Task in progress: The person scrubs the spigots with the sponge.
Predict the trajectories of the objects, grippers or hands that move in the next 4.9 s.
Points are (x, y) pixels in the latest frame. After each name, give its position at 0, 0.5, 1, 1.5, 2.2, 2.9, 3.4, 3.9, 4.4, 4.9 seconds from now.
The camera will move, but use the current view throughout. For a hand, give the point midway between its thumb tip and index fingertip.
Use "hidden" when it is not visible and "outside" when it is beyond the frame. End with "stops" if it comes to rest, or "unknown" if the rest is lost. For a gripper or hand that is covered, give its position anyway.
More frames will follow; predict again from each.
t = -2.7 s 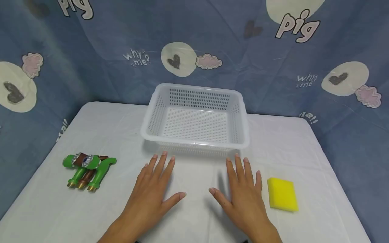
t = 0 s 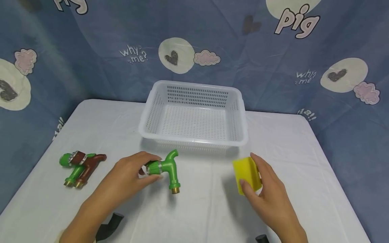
green spigot with brown handle: (168, 168) (183, 180) (187, 183) (192, 186) (189, 186) (189, 185) (191, 183) (193, 183) (192, 177) (188, 173)
yellow sponge: (247, 175) (206, 186) (208, 189) (220, 184) (211, 202) (206, 194) (229, 183) (227, 181) (243, 167) (218, 165)
left hand: (157, 169) (176, 182) (181, 186) (179, 186) (178, 186) (178, 187) (177, 184) (178, 183) (177, 177) (174, 175)
right hand: (239, 167) (192, 187) (197, 185) (206, 180) (202, 190) (202, 192) (217, 179) (212, 183) (221, 171) (204, 174)

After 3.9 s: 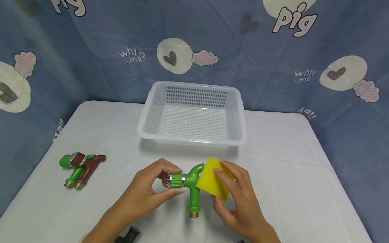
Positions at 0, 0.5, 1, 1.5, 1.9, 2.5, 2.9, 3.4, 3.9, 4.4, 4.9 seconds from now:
green spigot with brown handle: (191, 182) (190, 177) (186, 174) (185, 174) (185, 176) stops
yellow sponge: (215, 179) (225, 168) (207, 171) (208, 172) (205, 179) (213, 177) (212, 177) (214, 173) (213, 172) (208, 176) (206, 176)
left hand: (176, 183) (175, 177) (172, 175) (171, 174) (174, 175) (174, 176) (174, 177) (174, 176) (175, 176) stops
right hand: (210, 183) (219, 171) (202, 174) (203, 177) (202, 181) (206, 176) (206, 177) (207, 174) (206, 173) (203, 175) (199, 178)

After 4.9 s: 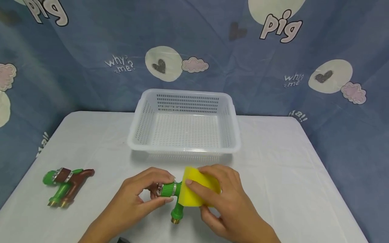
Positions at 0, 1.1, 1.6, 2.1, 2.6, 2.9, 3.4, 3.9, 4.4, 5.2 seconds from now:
yellow sponge: (199, 188) (207, 181) (212, 176) (209, 179) (198, 191) (200, 188) (196, 191) (200, 187) stops
right hand: (191, 190) (198, 183) (202, 182) (200, 185) (190, 195) (193, 191) (191, 191) stops

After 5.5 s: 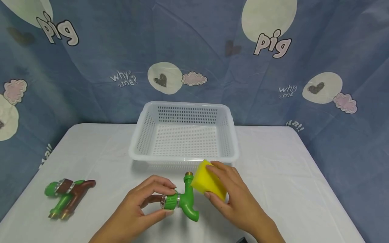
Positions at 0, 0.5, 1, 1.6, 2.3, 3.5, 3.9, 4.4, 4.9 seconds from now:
green spigot with brown handle: (185, 200) (185, 200) (183, 199) (183, 199) (183, 200) (173, 202) (182, 205) (177, 202) (184, 205)
yellow sponge: (210, 181) (206, 185) (204, 189) (204, 187) (207, 185) (197, 207) (203, 191) (200, 199) (206, 186)
right hand: (199, 181) (196, 186) (195, 191) (198, 187) (202, 188) (188, 209) (193, 192) (191, 201) (196, 187)

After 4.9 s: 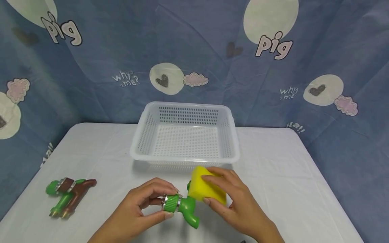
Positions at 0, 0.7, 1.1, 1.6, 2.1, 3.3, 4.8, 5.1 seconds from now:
yellow sponge: (207, 186) (204, 200) (204, 194) (211, 185) (206, 191) (209, 184) (207, 186) (204, 189)
left hand: (168, 202) (169, 201) (169, 202) (168, 201) (167, 199) (167, 199) (165, 194) (166, 195)
right hand: (197, 187) (195, 203) (195, 195) (201, 186) (197, 190) (199, 184) (201, 185) (199, 189)

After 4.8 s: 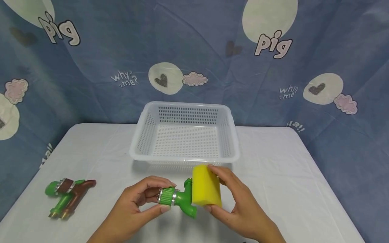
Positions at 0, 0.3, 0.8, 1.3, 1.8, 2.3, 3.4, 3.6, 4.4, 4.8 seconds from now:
green spigot with brown handle: (182, 198) (182, 199) (181, 198) (180, 197) (178, 194) (178, 195) (173, 190) (172, 188) (170, 185) (170, 184)
yellow sponge: (206, 186) (203, 189) (205, 185) (203, 188) (206, 184) (204, 187) (203, 187) (203, 185) (201, 189) (198, 191)
left hand: (164, 195) (165, 195) (164, 193) (163, 192) (161, 190) (160, 190) (157, 186) (156, 185) (152, 182) (154, 179)
right hand: (201, 185) (198, 189) (199, 184) (199, 187) (201, 184) (198, 186) (197, 186) (197, 185) (196, 188) (192, 190)

